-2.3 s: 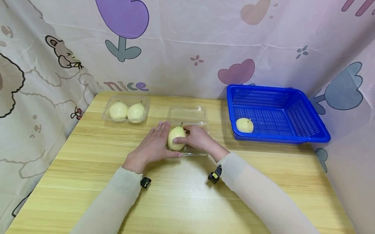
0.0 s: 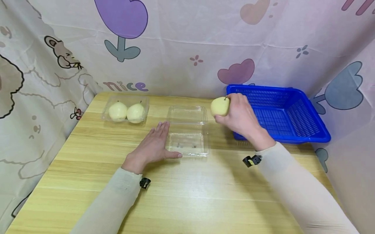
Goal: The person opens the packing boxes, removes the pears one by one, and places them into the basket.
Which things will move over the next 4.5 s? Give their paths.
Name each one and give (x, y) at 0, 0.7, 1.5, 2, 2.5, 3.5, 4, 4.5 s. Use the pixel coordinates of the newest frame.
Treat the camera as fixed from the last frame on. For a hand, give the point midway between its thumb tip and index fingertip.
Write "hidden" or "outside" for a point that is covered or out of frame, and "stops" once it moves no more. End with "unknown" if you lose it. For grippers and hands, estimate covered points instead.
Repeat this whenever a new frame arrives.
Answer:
pale yellow pear: (220, 107) (248, 99) (243, 109) (242, 111) stops
right hand: (219, 108) (247, 97) (242, 110) (240, 112) (239, 111) (238, 110) (239, 110) (246, 104)

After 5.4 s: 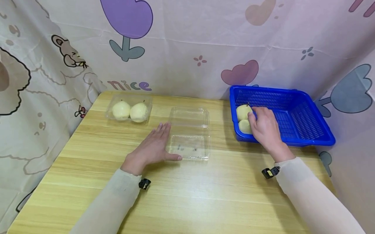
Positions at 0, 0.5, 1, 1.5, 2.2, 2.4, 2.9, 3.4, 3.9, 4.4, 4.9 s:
open clear plastic clamshell box: (189, 133) (187, 135) (184, 139) (184, 139) (182, 141) (178, 146) (167, 153) (146, 160) (113, 160) (95, 153) (87, 156)
left hand: (171, 141) (169, 143) (166, 147) (184, 146) (189, 152) (184, 157) (170, 168) (149, 175) (111, 175) (88, 169) (91, 160)
right hand: (249, 110) (244, 117) (232, 124) stops

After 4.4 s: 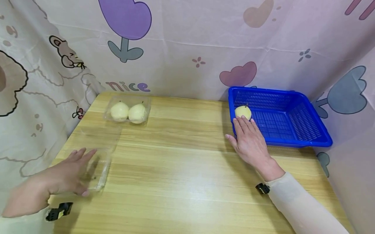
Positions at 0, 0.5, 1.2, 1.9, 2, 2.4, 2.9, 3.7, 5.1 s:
open clear plastic clamshell box: (93, 155) (85, 157) (83, 160) stops
clear plastic box with two pears: (128, 110) (128, 110) (128, 110) (128, 110) (128, 110) (128, 111) (132, 112) (145, 117) (180, 133)
left hand: (86, 170) (89, 162) (100, 141) (115, 103) (117, 102) (123, 102) (128, 103) (142, 110) (176, 128)

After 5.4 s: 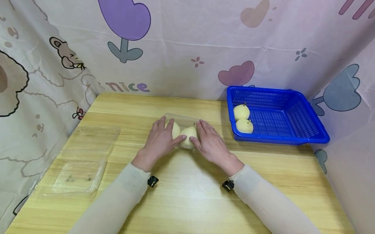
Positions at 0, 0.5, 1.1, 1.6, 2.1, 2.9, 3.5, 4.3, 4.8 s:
clear plastic box with two pears: (180, 133) (182, 135) (183, 139) stops
left hand: (174, 128) (176, 133) (176, 139) (176, 141) (167, 137) (155, 144) (156, 145) stops
right hand: (191, 130) (192, 131) (189, 138) (187, 143) unknown

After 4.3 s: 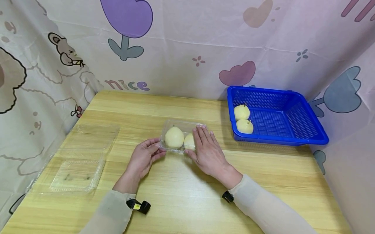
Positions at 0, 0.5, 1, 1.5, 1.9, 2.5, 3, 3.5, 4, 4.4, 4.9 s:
left hand: (156, 144) (156, 147) (160, 148) (162, 149) (168, 151) (174, 153) (174, 152) (181, 155) (185, 154) stops

